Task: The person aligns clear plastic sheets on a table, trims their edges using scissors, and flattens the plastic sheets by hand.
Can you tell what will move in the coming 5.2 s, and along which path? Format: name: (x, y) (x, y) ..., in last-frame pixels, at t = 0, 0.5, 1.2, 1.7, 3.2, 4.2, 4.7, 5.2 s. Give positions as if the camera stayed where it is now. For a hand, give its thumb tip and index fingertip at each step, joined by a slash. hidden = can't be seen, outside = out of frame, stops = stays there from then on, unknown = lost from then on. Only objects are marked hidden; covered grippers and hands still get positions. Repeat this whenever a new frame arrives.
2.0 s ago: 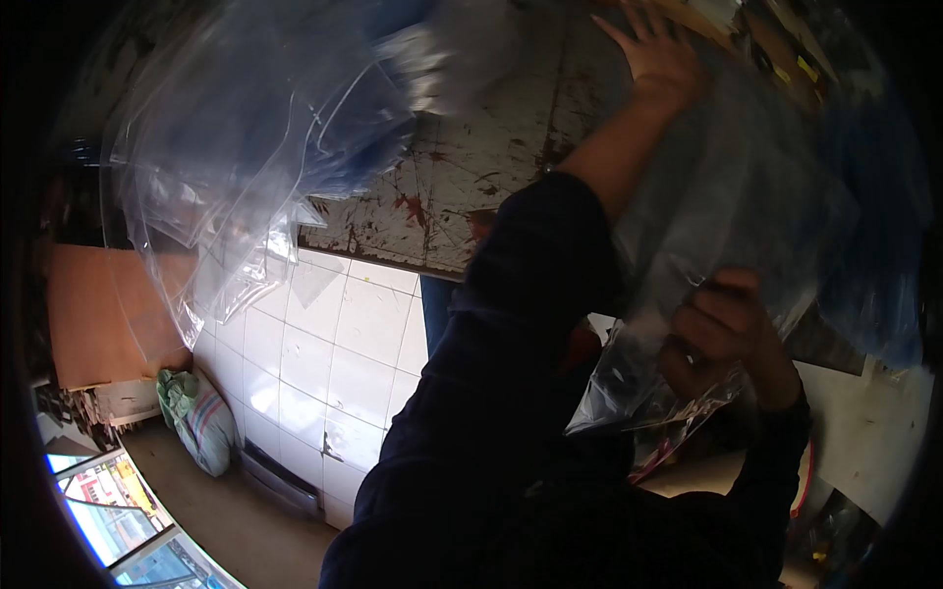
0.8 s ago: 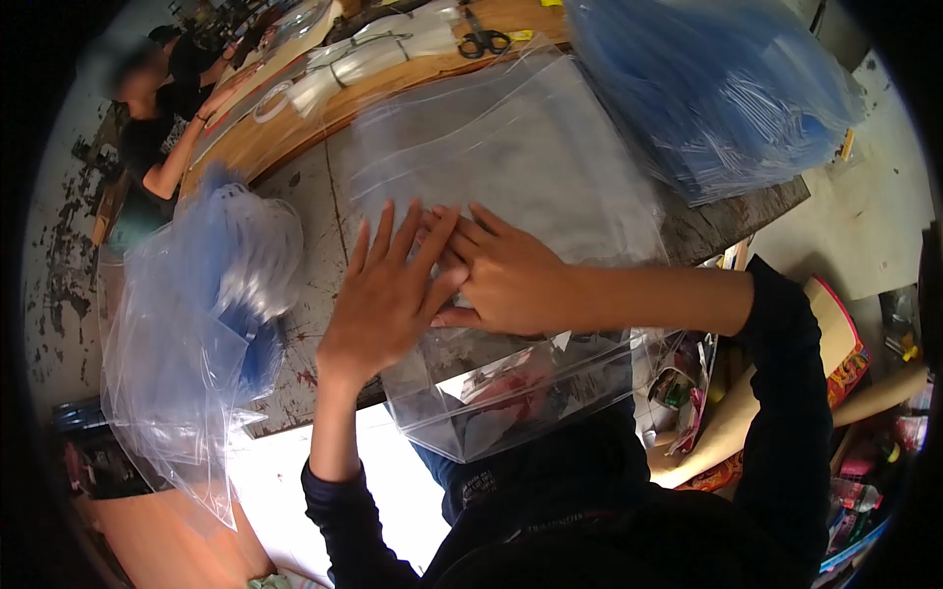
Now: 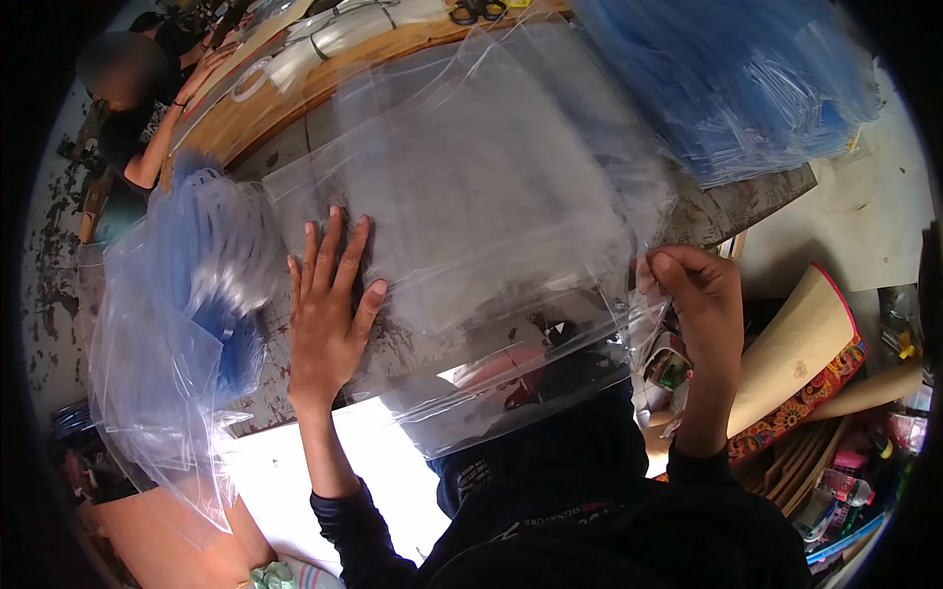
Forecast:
clear plastic bag: (471, 250) (472, 254) (444, 224) (425, 227) (453, 249) stops
black-handled scissors: (476, 7) (476, 7) (476, 7) (485, 3) (681, 350) (683, 351) (686, 355) (677, 335)
left hand: (394, 286)/(368, 224) (387, 291)/(360, 229) (631, 235)/(615, 212) (596, 245)/(607, 231) (568, 164)/(573, 173) stops
right hand: (657, 255)/(639, 253) (661, 274)/(643, 265) (537, 59)/(551, 55) (466, 13)/outside (650, 409)/(686, 355) (656, 409)/(674, 356) (648, 408)/(681, 349) (652, 392)/(689, 338)

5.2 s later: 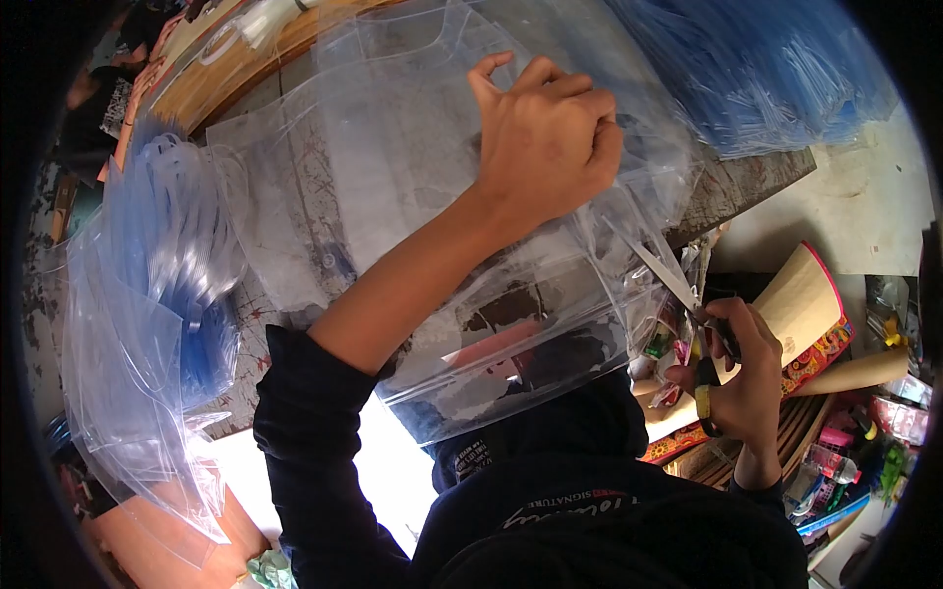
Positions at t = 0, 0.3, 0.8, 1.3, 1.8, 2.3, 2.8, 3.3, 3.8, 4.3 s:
black-handled scissors: (695, 312) (700, 326) (695, 316) (690, 309) (688, 311) (704, 322) (689, 304) (684, 295) (682, 291) (678, 275)
left hand: (596, 124)/(592, 134) (595, 119)/(595, 130) (591, 118)/(594, 128) (589, 118)/(591, 129) (586, 118)/(589, 130) (563, 88)/(594, 71) (526, 57)/(568, 53) (525, 69)/(566, 49) (527, 68)/(564, 48) (527, 56)/(564, 52)
right hand: (671, 372)/(711, 317) (667, 386)/(697, 321) (674, 390)/(681, 330) (670, 390)/(687, 339) (667, 389)/(684, 339) (699, 389)/(696, 340) (671, 353)/(685, 315) (663, 339)/(679, 305) (664, 341)/(677, 307) (669, 325)/(679, 288)

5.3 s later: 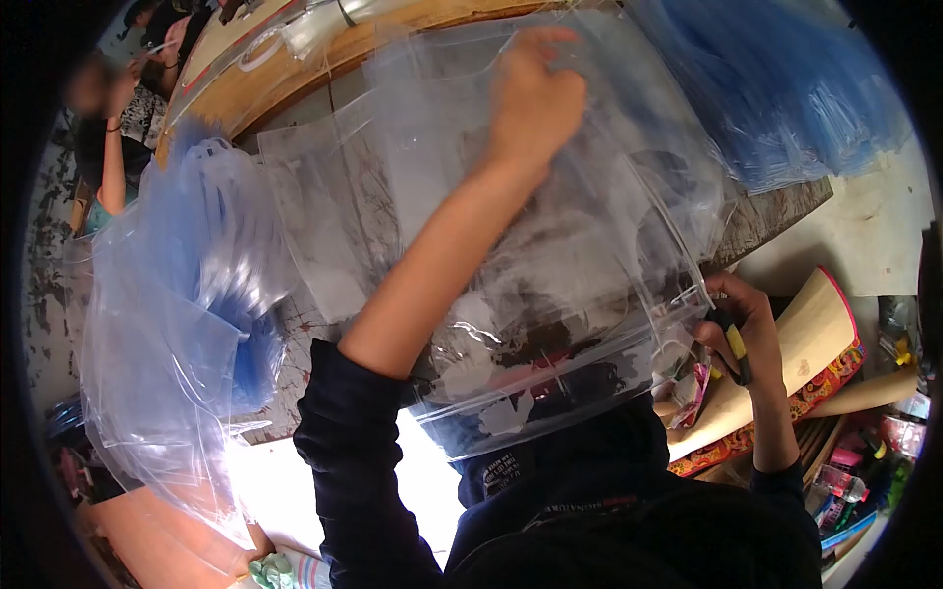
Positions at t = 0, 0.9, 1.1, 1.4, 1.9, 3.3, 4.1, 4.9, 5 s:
clear plastic bag: (498, 243) (512, 234) (516, 235) (521, 238) (519, 240) (526, 245) (527, 248) (543, 252) (544, 251)
black-handled scissors: (704, 292) (722, 325) (723, 322) (729, 310) (729, 305) (735, 289) (722, 269) (751, 265) (759, 270)
left hand: (562, 82)/(564, 38) outside outside outside outside outside outside/(582, 1) outside/(472, 10) outside/(466, 12)
right hand: (687, 333)/(695, 303) (716, 394)/(712, 331) (707, 398)/(709, 326) (707, 391)/(707, 310) (701, 386)/(709, 311) (718, 375)/(716, 290) (692, 335)/(699, 274) (699, 332)/(723, 277) (703, 331)/(727, 279)

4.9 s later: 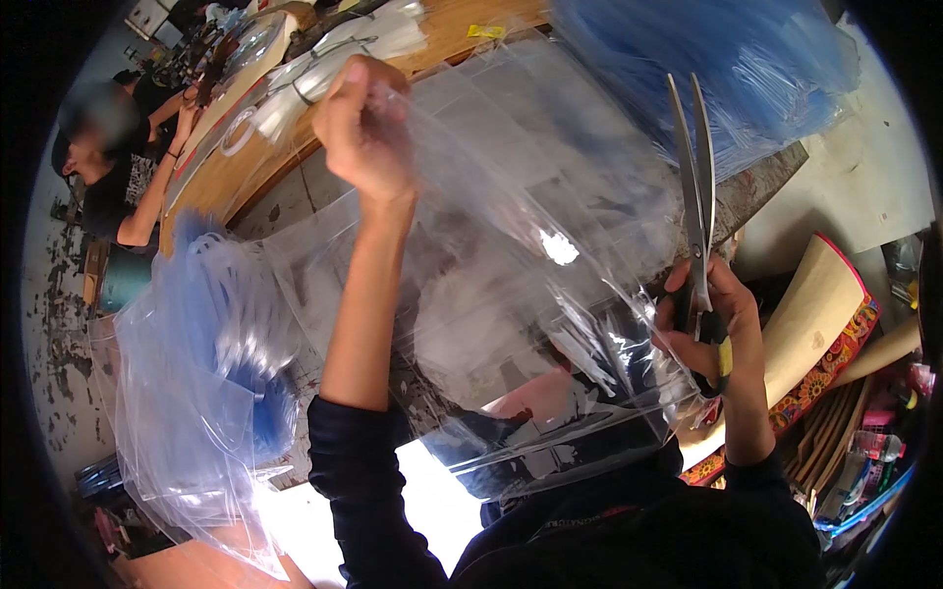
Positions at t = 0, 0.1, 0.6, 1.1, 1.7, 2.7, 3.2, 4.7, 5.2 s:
clear plastic bag: (494, 294) (495, 292) (498, 289) (489, 242) (440, 262) (455, 224) (444, 230) (489, 192) (489, 192)
black-handled scissors: (700, 265) (710, 268) (710, 282) (729, 163) (559, 181) (574, 185) (554, 158) (571, 198) (583, 199)
clear plastic bag: (184, 427) (184, 427) (184, 427) (184, 427) (184, 427) (184, 427) (184, 427) (210, 557) (211, 558)
left hand: (344, 73)/(379, 97) (335, 75)/(375, 101) (423, 40)/(424, 51) (571, 401)/(543, 300) (449, 375)/(362, 349) (486, 355)/(494, 333) (472, 355)/(377, 330) outside unknown
right hand: (654, 342)/(674, 283) (660, 340)/(678, 285) (675, 335)/(690, 287) (716, 202)/(731, 161) (583, 217)/(574, 171) (596, 220)/(571, 174) (581, 197)/(563, 150) (593, 241)/(585, 172) unknown

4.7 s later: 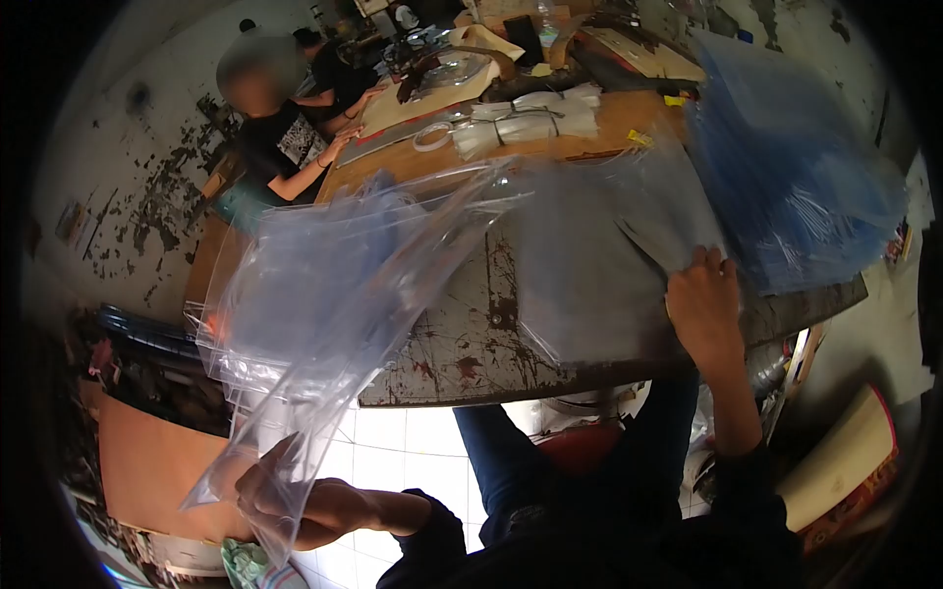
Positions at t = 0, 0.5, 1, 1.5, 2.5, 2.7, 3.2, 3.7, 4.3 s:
clear plastic bag: (346, 346) (318, 344) (433, 391) (605, 415) (575, 392) (573, 388) (580, 387) (588, 384) (589, 390)
left hand: (256, 495)/(252, 456) (182, 530)/(163, 498) (197, 502)/(156, 417) (480, 402)/(459, 384) (464, 339)/(454, 329) (466, 334)/(458, 322) (483, 326)/(477, 313) (497, 341)/(494, 322) (487, 337)/(481, 326)
right hand: (672, 306)/(679, 257) (592, 324)/(660, 158) (752, 453)/(773, 409) (804, 413)/(812, 399) (734, 345)/(733, 352) (729, 331)/(728, 352) (729, 330)/(728, 346) (739, 330)/(733, 350) (751, 333)/(735, 360)

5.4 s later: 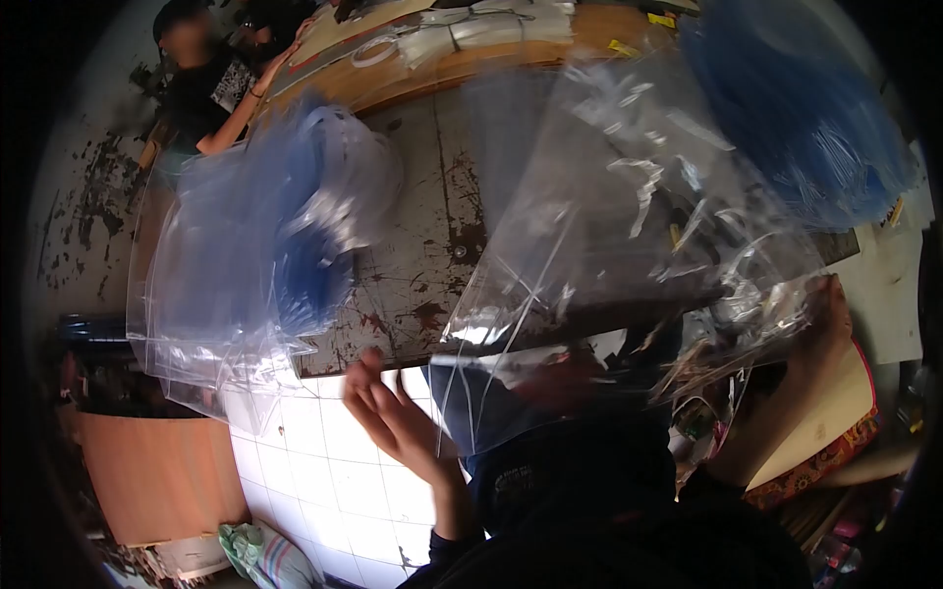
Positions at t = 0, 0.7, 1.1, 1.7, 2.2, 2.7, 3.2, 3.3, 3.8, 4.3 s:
clear plastic bag: (626, 265) (598, 235) (601, 234) (599, 243) (599, 255) (588, 262) (507, 263) (509, 254) (515, 217) (502, 202)
left hand: (374, 390)/(359, 361) (601, 368)/(585, 288) (633, 353)/(601, 280) (599, 381)/(565, 325) (590, 433)/(515, 391) (512, 412)/(502, 388) (403, 411)/(341, 391) (466, 419)/(383, 380) (675, 292)/(677, 269) (678, 271)/(679, 257)
right hand: (834, 285)/(820, 276) (769, 304)/(753, 305) (763, 304)/(750, 301) (759, 310)/(748, 302) (761, 308)/(747, 294) (763, 308)/(747, 294) (702, 316)/(682, 324) (702, 308)/(675, 321) (735, 283)/(720, 275) (693, 227)/(698, 189)

